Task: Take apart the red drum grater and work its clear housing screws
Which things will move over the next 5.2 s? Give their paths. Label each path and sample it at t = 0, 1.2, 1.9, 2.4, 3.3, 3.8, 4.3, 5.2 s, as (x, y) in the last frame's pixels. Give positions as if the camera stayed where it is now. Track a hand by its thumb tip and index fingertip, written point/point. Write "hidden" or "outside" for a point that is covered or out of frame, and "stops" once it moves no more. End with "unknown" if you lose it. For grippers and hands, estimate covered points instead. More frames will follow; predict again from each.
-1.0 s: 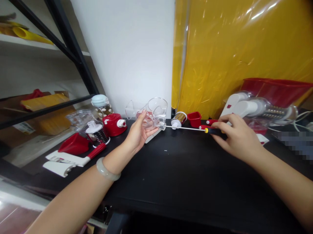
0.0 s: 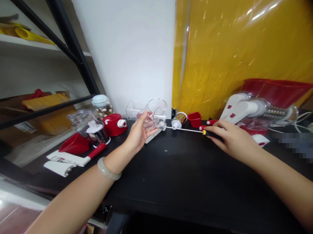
right hand: (209, 136)/(204, 129) (210, 134)/(204, 122) (207, 138)/(206, 132) (209, 137)/(203, 130) (210, 136)/(206, 128) (211, 136)/(207, 129) (210, 138)/(210, 135) (212, 133)/(212, 130)

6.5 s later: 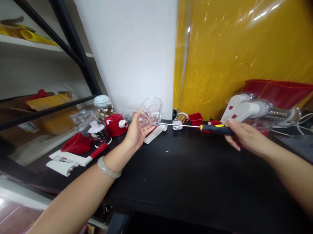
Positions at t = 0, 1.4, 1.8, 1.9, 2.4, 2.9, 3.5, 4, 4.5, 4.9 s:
right hand: (224, 121)/(227, 135) (224, 126)/(221, 124) (220, 128)/(219, 121) (221, 128)/(220, 124) (221, 130)/(220, 122) (221, 127)/(218, 121) (223, 128)/(220, 124) (224, 125)/(220, 123) (224, 124)/(219, 128) (222, 121)/(221, 136)

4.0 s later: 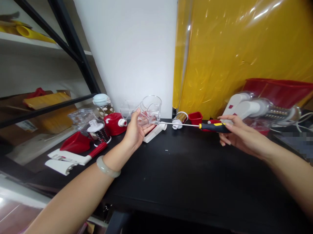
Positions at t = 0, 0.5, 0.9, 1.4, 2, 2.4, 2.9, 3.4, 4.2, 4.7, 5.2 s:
right hand: (224, 124)/(220, 122) (224, 123)/(219, 127) (222, 120)/(221, 135) (218, 123)/(219, 137) (219, 123)/(221, 137) (220, 128)/(222, 136) (219, 130)/(217, 124) (222, 121)/(218, 127) (218, 132)/(218, 126) (220, 129)/(216, 123) (220, 121)/(222, 137)

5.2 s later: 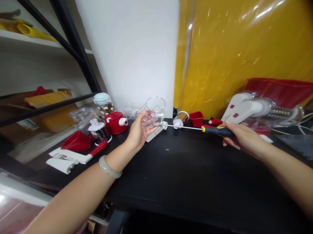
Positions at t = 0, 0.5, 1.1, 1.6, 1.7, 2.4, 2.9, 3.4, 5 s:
clear plastic grater housing: (150, 112) (149, 112) (149, 111) (149, 112) (150, 112) (148, 111) (141, 106) (143, 105) (143, 113)
black and yellow screwdriver: (202, 129) (199, 127) (201, 124) (201, 130) (200, 133) (200, 129) (201, 105) (209, 92) hidden
left hand: (145, 109)/(151, 112) (145, 109)/(150, 112) (144, 109)/(149, 111) (145, 109)/(151, 112) (146, 109)/(150, 112) (144, 109)/(151, 112) (127, 104)/(141, 104) (123, 104)/(140, 103) (139, 108)/(146, 110)
right hand: (221, 120)/(223, 137) (215, 131)/(213, 121) (215, 129)/(217, 117) (214, 133)/(211, 125) (215, 132)/(207, 129) (211, 135)/(209, 128) (214, 110)/(208, 100) (233, 96)/(237, 53) unknown

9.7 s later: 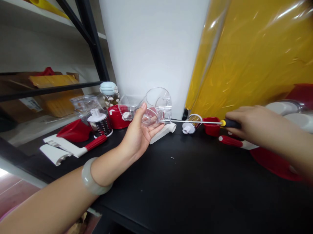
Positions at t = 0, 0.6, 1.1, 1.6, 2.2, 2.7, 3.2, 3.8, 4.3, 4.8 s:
clear plastic grater housing: (148, 107) (147, 106) (147, 106) (146, 107) (147, 107) (147, 106) (136, 92) (162, 107) (154, 99) (147, 106)
black and yellow screwdriver: (221, 123) (216, 124) (218, 124) (215, 123) (215, 122) (213, 124) (214, 125) (212, 131) (212, 131) (215, 120)
left hand: (147, 102)/(152, 104) (146, 101)/(150, 101) (147, 101)/(151, 102) (145, 100)/(150, 102) (146, 101)/(151, 103) (148, 100)/(151, 103) (137, 95)/(140, 100) (166, 117)/(156, 104) (151, 100)/(153, 104) (147, 97)/(149, 100)
right hand: (226, 127)/(231, 127) (227, 130)/(224, 131) (224, 130)/(230, 128) (218, 132)/(227, 130) (234, 130)/(233, 126) (221, 131)/(230, 130) (221, 131)/(224, 128) (226, 133)/(230, 134) (229, 133)/(232, 132) (229, 126)/(237, 124)

